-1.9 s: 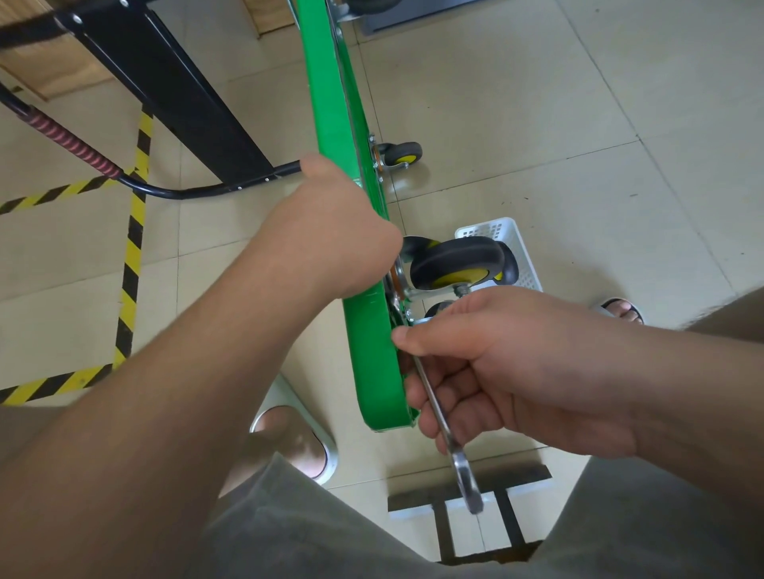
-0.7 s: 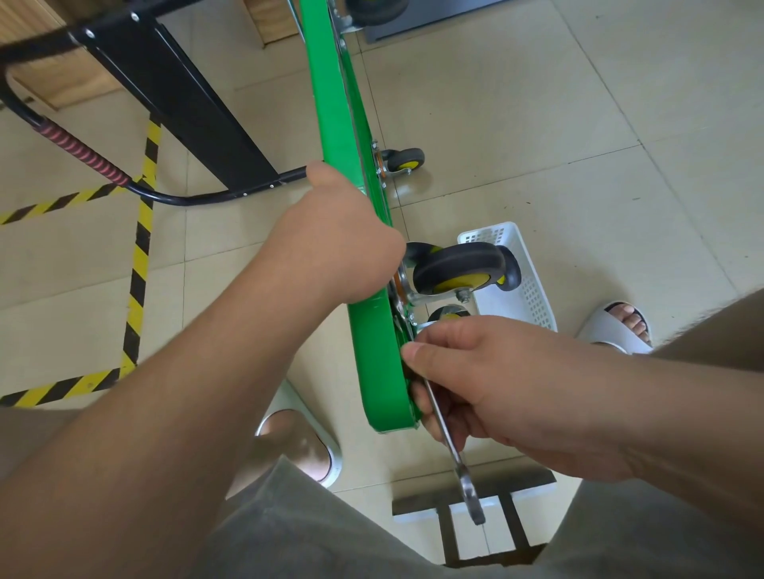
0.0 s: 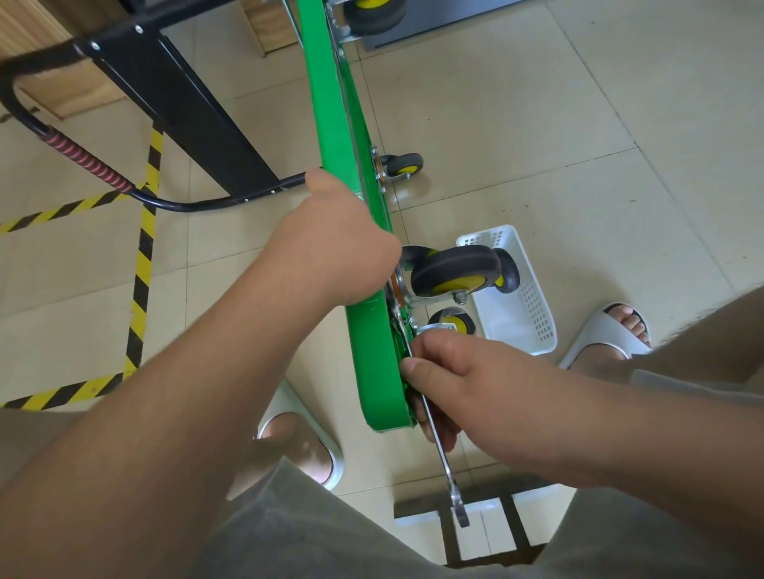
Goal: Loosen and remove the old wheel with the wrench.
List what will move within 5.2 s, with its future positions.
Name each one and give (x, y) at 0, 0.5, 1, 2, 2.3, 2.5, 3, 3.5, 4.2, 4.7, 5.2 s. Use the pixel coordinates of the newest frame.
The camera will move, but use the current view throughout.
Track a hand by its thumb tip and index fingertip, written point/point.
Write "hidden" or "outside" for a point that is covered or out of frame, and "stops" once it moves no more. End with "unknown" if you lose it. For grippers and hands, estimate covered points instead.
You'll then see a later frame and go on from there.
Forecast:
silver open-end wrench: (431, 420) (425, 377) (443, 403) (428, 393) (425, 365) (432, 382) (441, 423) (432, 392) (441, 411) (434, 411) (427, 366)
right hand: (403, 355)/(413, 387) (406, 361)/(418, 371) (420, 375)/(432, 391) (407, 364)/(412, 378) (409, 355)/(403, 348) (412, 367)/(412, 359) (412, 373)/(406, 387) (410, 364)/(408, 361) (421, 383)/(416, 380) (405, 361)/(404, 374) (405, 350)/(403, 341)

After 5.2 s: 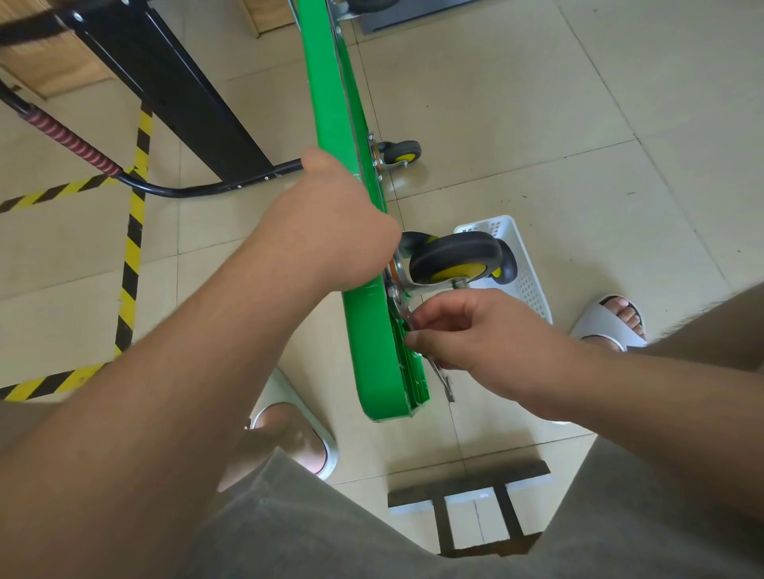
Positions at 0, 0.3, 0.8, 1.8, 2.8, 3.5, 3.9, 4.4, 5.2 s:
silver open-end wrench: (426, 355) (433, 393) (432, 402) (439, 412) (426, 359) (440, 416) (432, 394) (429, 362) (433, 395)
right hand: (404, 339)/(401, 329) (414, 373)/(414, 372) (406, 347)/(401, 364) (414, 382)/(416, 389) (404, 344)/(404, 337) (411, 365)/(412, 386) (407, 346)/(402, 360) (404, 341)/(404, 338) (406, 345)/(400, 359)

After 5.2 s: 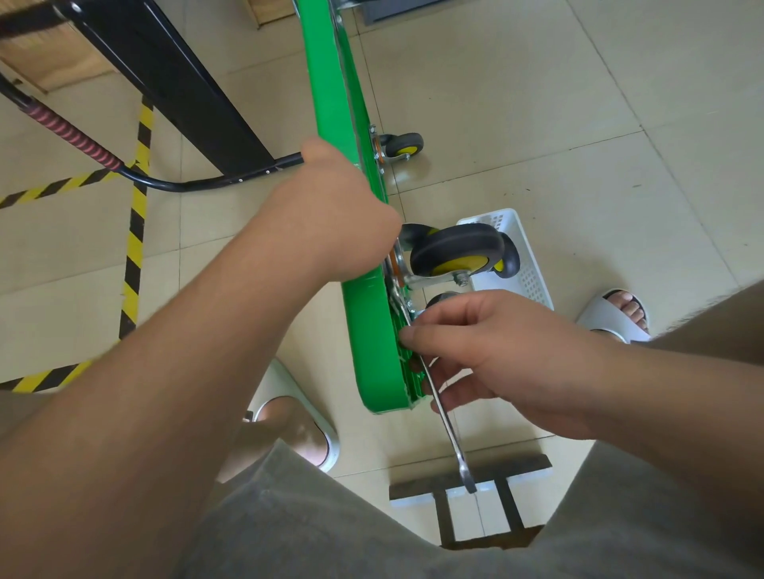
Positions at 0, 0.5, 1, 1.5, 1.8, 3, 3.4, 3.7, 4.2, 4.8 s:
silver open-end wrench: (433, 388) (423, 349) (443, 399) (438, 404) (432, 376) (437, 387) (430, 381) (423, 348) (440, 381) (429, 391)
right hand: (406, 337)/(400, 352) (403, 334)/(402, 329) (422, 380)/(419, 379) (410, 357)/(406, 372) (408, 353)/(411, 351) (414, 337)/(407, 358) (408, 346)/(403, 352) (402, 335)/(402, 326) (423, 360)/(424, 364) (406, 340)/(399, 358)

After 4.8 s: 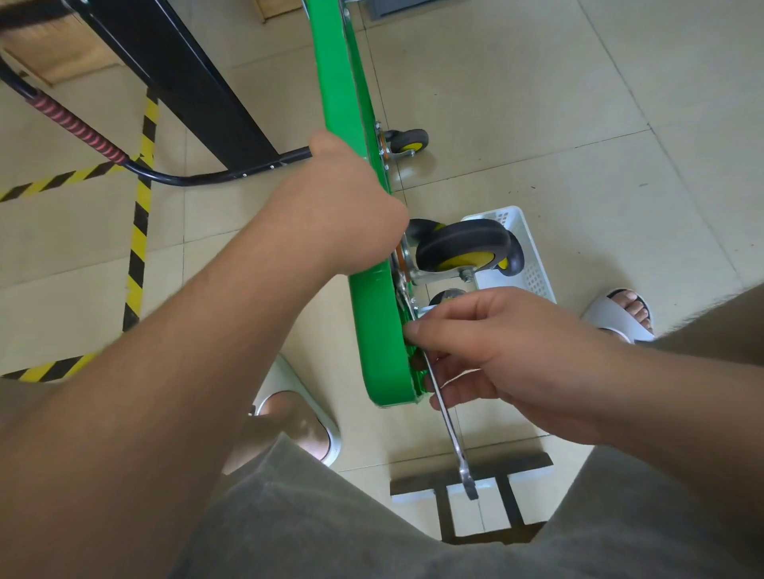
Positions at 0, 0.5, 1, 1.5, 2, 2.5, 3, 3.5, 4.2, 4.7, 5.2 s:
silver open-end wrench: (434, 386) (427, 348) (444, 391) (437, 385) (428, 346) (441, 377) (448, 385) (429, 353) (438, 372) (445, 391) (433, 343)
right hand: (412, 335)/(404, 353) (409, 331)/(404, 328) (425, 358)/(422, 365) (415, 336)/(406, 351) (410, 329)/(409, 324) (422, 355)/(422, 356) (422, 336)/(422, 357) (412, 333)/(410, 333) (425, 358)/(418, 350) (423, 349)/(418, 359) (412, 332)/(408, 318)

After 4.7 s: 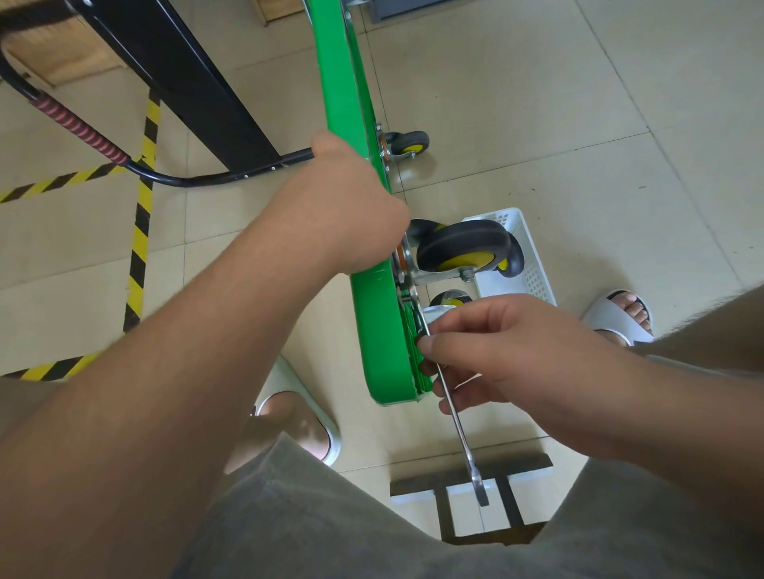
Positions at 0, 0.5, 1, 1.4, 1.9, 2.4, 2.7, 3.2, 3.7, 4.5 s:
silver open-end wrench: (445, 389) (433, 342) (440, 371) (444, 390) (431, 355) (435, 355) (445, 384) (434, 384) (427, 340) (464, 348)
left hand: (374, 201)/(349, 168) (374, 204)/(345, 169) (374, 201)/(344, 171) (375, 202)/(348, 169) (375, 202)/(345, 169) (385, 199)/(338, 157) (386, 197)/(338, 153) (370, 202)/(348, 169) (371, 204)/(346, 172) (387, 199)/(339, 156)
right hand: (423, 347)/(418, 358) (412, 331)/(409, 318) (425, 360)/(423, 354) (424, 344)/(420, 360) (417, 336)/(411, 331) (417, 339)/(414, 329) (431, 352)/(427, 359) (417, 334)/(406, 349) (412, 324)/(407, 315) (458, 353)/(455, 349)

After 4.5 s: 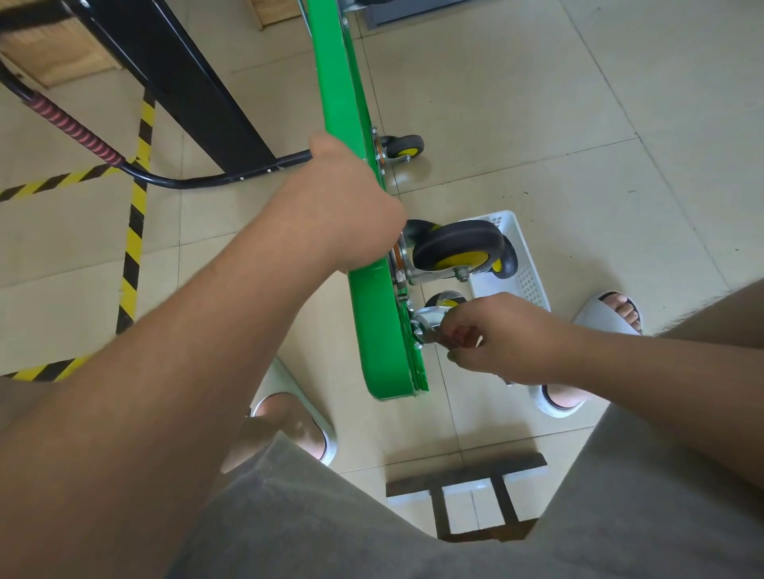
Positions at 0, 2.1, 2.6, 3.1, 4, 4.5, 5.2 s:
small silver hex nut: (403, 291) (403, 291) (403, 291) (403, 291) (401, 281) stops

